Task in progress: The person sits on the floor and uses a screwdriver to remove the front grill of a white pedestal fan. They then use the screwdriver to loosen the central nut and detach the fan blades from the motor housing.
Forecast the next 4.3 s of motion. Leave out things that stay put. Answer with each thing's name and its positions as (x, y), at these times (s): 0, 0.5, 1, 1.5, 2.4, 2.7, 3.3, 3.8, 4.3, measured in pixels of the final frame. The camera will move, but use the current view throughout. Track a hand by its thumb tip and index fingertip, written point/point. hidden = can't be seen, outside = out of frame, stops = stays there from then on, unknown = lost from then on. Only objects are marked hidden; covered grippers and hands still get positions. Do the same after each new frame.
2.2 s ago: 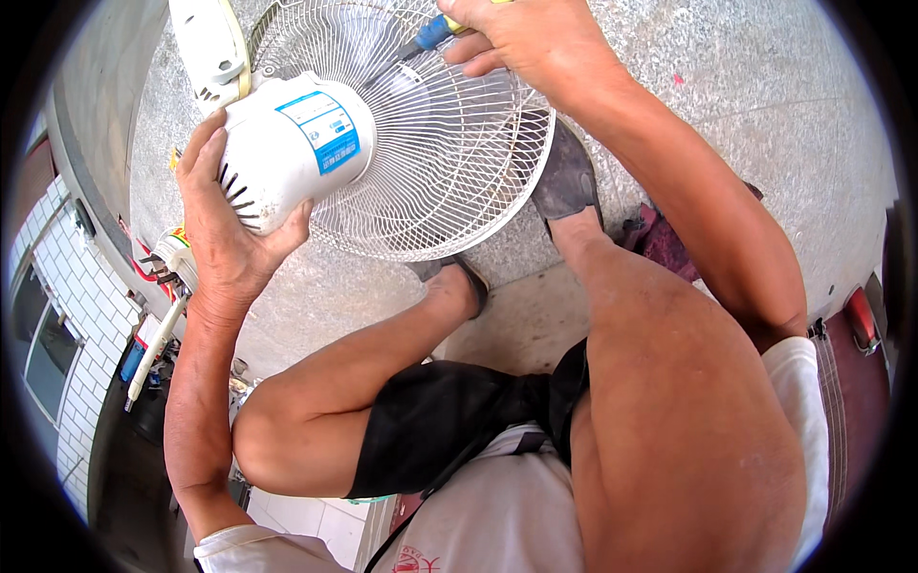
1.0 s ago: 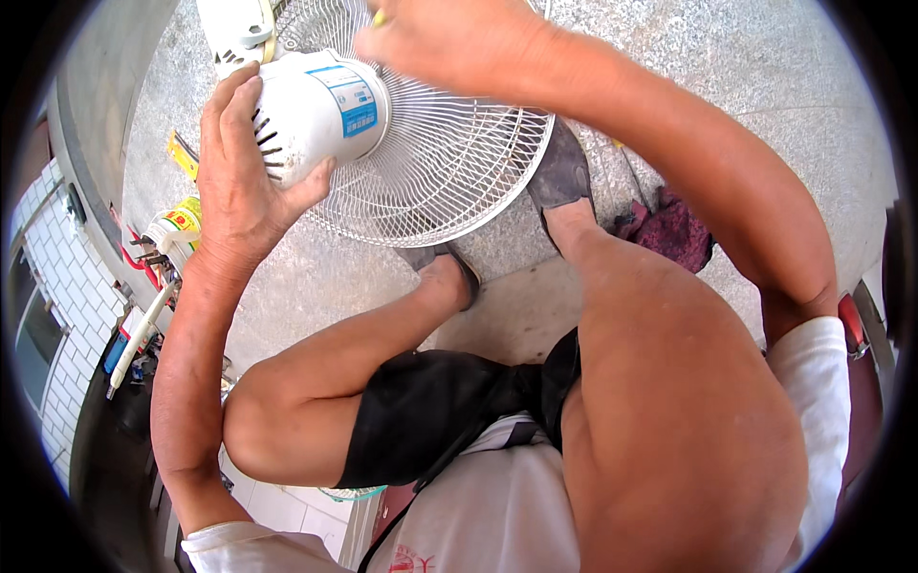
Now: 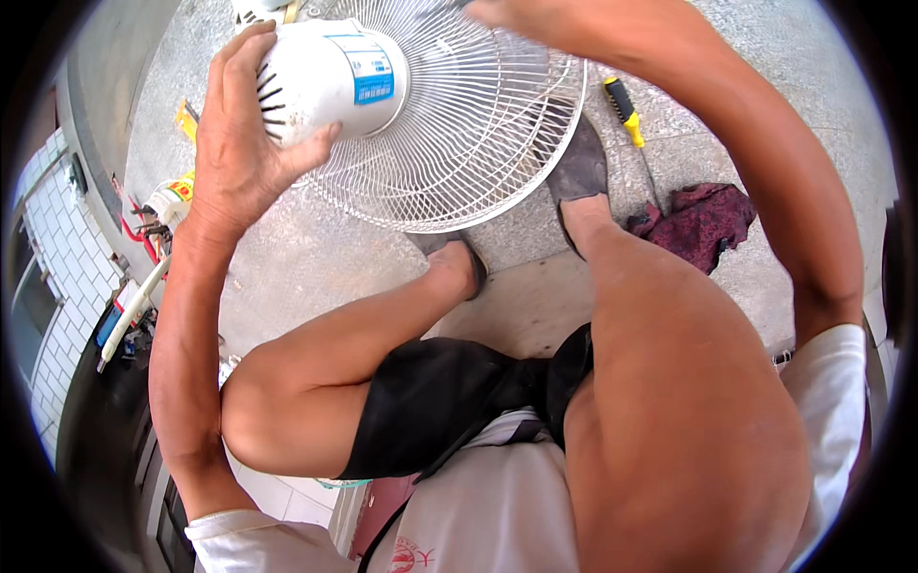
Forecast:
white electric fan with wire grill: (394, 82) (366, 53) (310, 44) (372, 12) (389, 4) (394, 7) (415, 11) (424, 20) (426, 29)
screwdriver with blue and pale yellow handle: (456, 4) (594, 29) outside outside outside outside outside outside outside
left hand: (326, 124)/(274, 31) (271, 77)/(217, 25) (219, 102)/(173, 64) (272, 51)/(216, 10) (309, 27)/outside (319, 21)/outside (365, 27)/outside (342, 65)/outside (345, 106)/outside
right hand: (502, 1)/outside outside outside outside outside outside outside outside (676, 4)/(639, 8)

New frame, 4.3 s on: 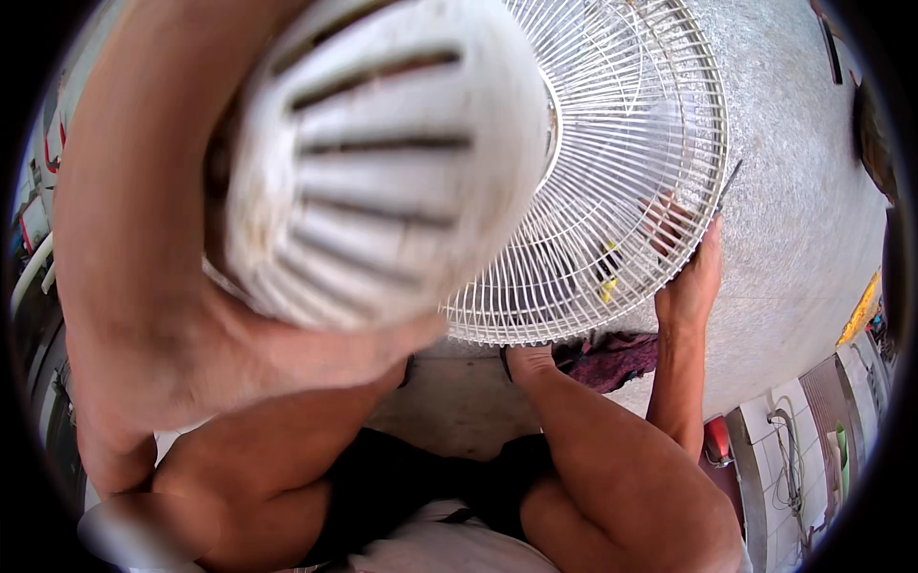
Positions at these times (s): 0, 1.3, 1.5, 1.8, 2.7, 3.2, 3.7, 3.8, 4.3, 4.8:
white electric fan with wire grill: (495, 150) (499, 172) (497, 168) (497, 163) (526, 196) (518, 211) (445, 190) (448, 185) (437, 206) (302, 244)
screwdriver with blue and pale yellow handle: (719, 209) (663, 267) (683, 227) (684, 211) (702, 245) (737, 230) (712, 181) (710, 176) (727, 202) hidden
left hand: (400, 305)/(413, 28) (436, 375)/(500, 33) (450, 369)/(545, 54) (434, 367)/(507, 65) (339, 381)/(187, 119) (60, 256)/(105, 65) (96, 84)/(168, 36) (103, 78)/(164, 44) (73, 151)/(139, 85) (53, 249)/(96, 187)
right hand: (715, 218)/(678, 190) (685, 224)/(657, 215) (688, 216)/(663, 209) (694, 202)/(664, 192) (707, 242)/(671, 223) (746, 227)/(711, 196) (717, 188)/(673, 153) (716, 184)/(674, 147) (742, 198)/(693, 175) (750, 258)/(692, 196)

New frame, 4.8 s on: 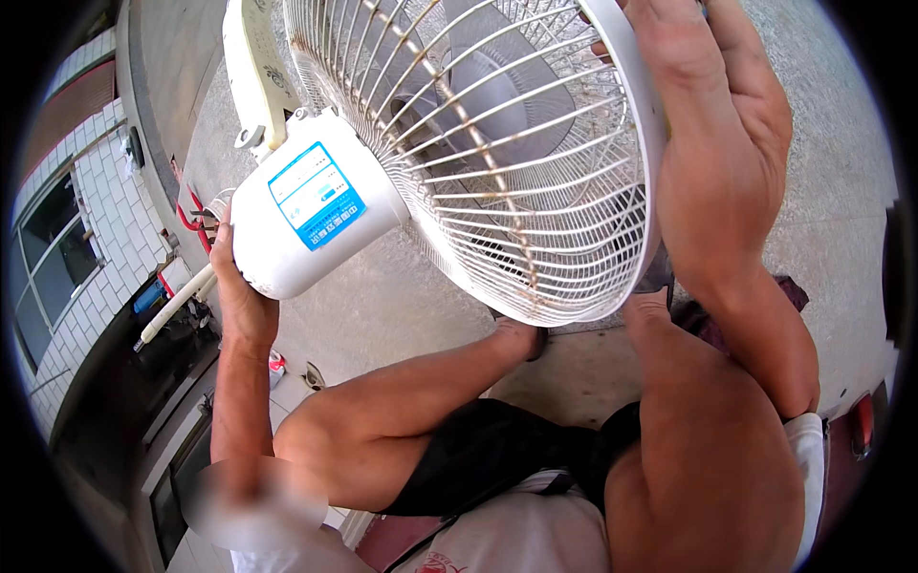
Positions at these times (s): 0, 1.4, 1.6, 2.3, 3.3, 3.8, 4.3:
white electric fan with wire grill: (384, 165) (338, 198) (345, 197) (361, 208) (463, 99) (511, 52) (498, 30)
screwdriver with blue and pale yellow handle: hidden outside outside outside hidden hidden (627, 148)
left hand: (214, 221)/(247, 196) (239, 222)/(265, 191) (246, 220)/(264, 189) (255, 225)/(266, 189) (461, 182)/(491, 133) (478, 169)/(503, 126) (464, 151)/(508, 109)
right hand: (695, 40)/(636, 36) outside outside outside outside unknown

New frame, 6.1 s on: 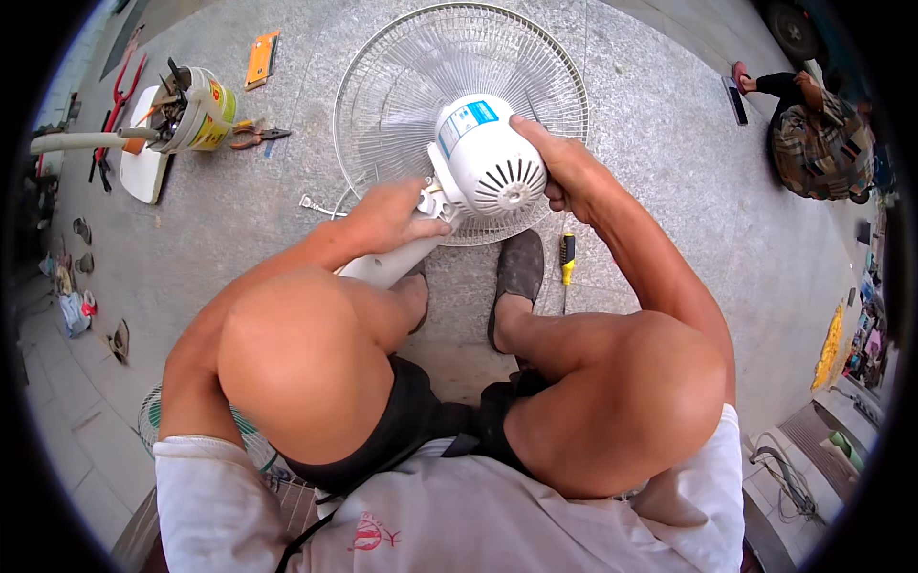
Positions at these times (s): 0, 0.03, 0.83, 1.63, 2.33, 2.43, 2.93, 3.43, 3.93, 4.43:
white electric fan with wire grill: (462, 143) (461, 143) (446, 131) (445, 135) (443, 138) (442, 138) (440, 134) (436, 130) stops
screwdriver with blue and pale yellow handle: hidden hidden (506, 106) (512, 161) (503, 161) (501, 161) (494, 161) (475, 148) (480, 151) (481, 142)
left hand: (444, 232)/(425, 196) (445, 230)/(425, 192) (456, 216)/(437, 187) (459, 216)/(434, 193) (460, 218)/(435, 187) (461, 216)/(434, 190) (460, 215)/(434, 192) (453, 211)/(432, 184) (454, 213)/(432, 180) (454, 205)/(430, 186)
right hand: (515, 121)/(526, 174) (514, 117)/(525, 170) (497, 180)/(499, 65) (515, 177)/(476, 75) (518, 163)/(465, 74) (517, 162)/(464, 74) (508, 162)/(461, 75) (496, 147)/(440, 72) (487, 153)/(438, 72) (480, 164)/(457, 58)

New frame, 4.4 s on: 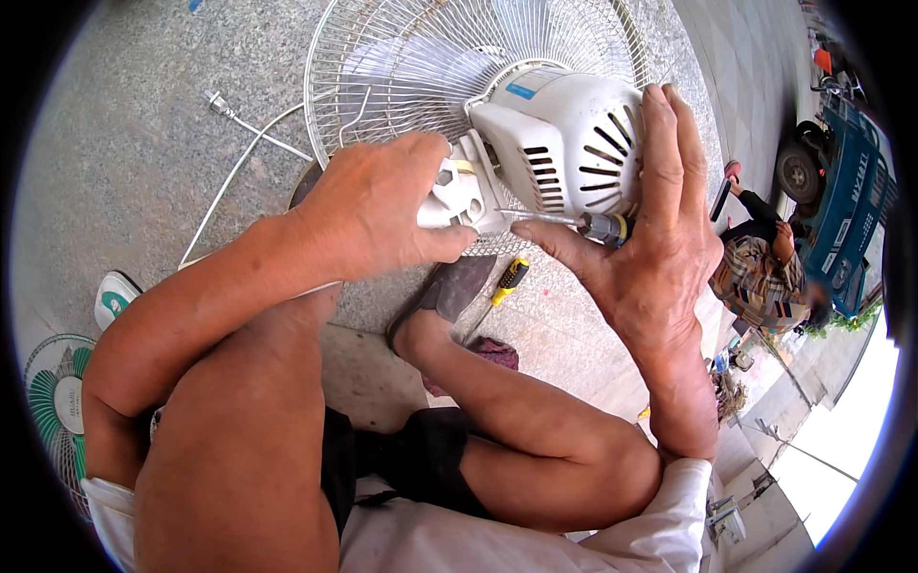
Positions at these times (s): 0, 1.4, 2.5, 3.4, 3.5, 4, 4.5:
screwdriver with blue and pale yellow handle: (581, 222) (689, 226) (647, 237) (592, 237) (595, 246) (597, 221) (590, 215)
left hand: (456, 233)/(425, 175) (456, 232)/(421, 180) (457, 235)/(423, 184) (458, 235)/(425, 176) (458, 234)/(426, 177) (451, 236)/(433, 174) (447, 188)/(447, 119)
right hand: (540, 222)/(651, 88) (596, 207)/(701, 96) (580, 212)/(687, 105) (538, 205)/(652, 102) (536, 205)/(657, 105) (541, 211)/(673, 109) (535, 201)/(674, 117)

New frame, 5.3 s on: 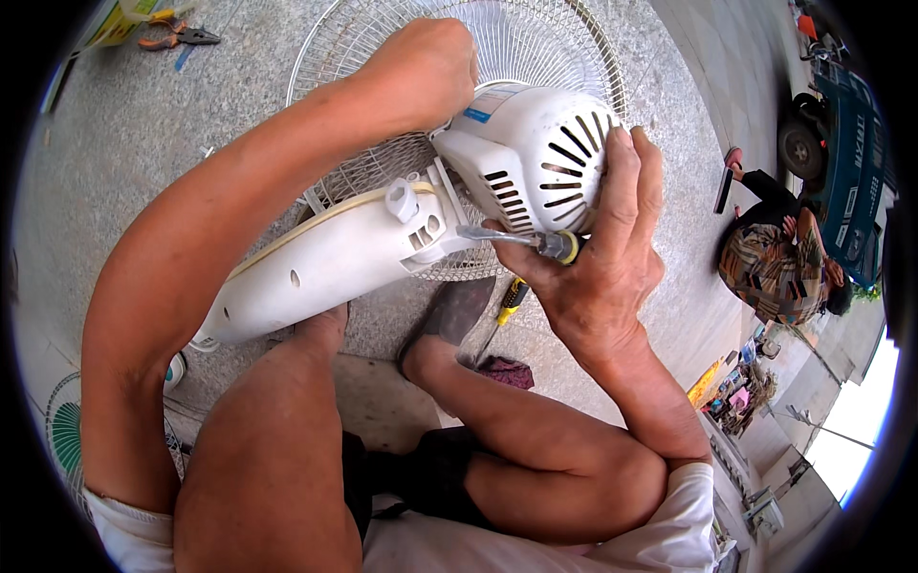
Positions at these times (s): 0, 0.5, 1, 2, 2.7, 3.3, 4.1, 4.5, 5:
screwdriver with blue and pale yellow handle: (539, 241) (549, 235) (540, 240) (602, 209) (628, 197) (623, 208) (620, 237) (616, 240) (612, 231)
left hand: (453, 91)/(454, 86) (461, 96)/(459, 90) (550, 163)/(495, 156) (485, 189)/(435, 94) (446, 184)/(449, 137) (438, 142)/(459, 131) (425, 135)/(442, 118) (465, 95)/(472, 93) (495, 77)/(474, 90)
right hand: (505, 234)/(621, 128) (507, 229)/(627, 122) (514, 234)/(626, 127) (521, 220)/(624, 109) (523, 216)/(629, 112) (518, 226)/(627, 108) (521, 238)/(635, 120) (517, 236)/(627, 124) (520, 229)/(622, 119)

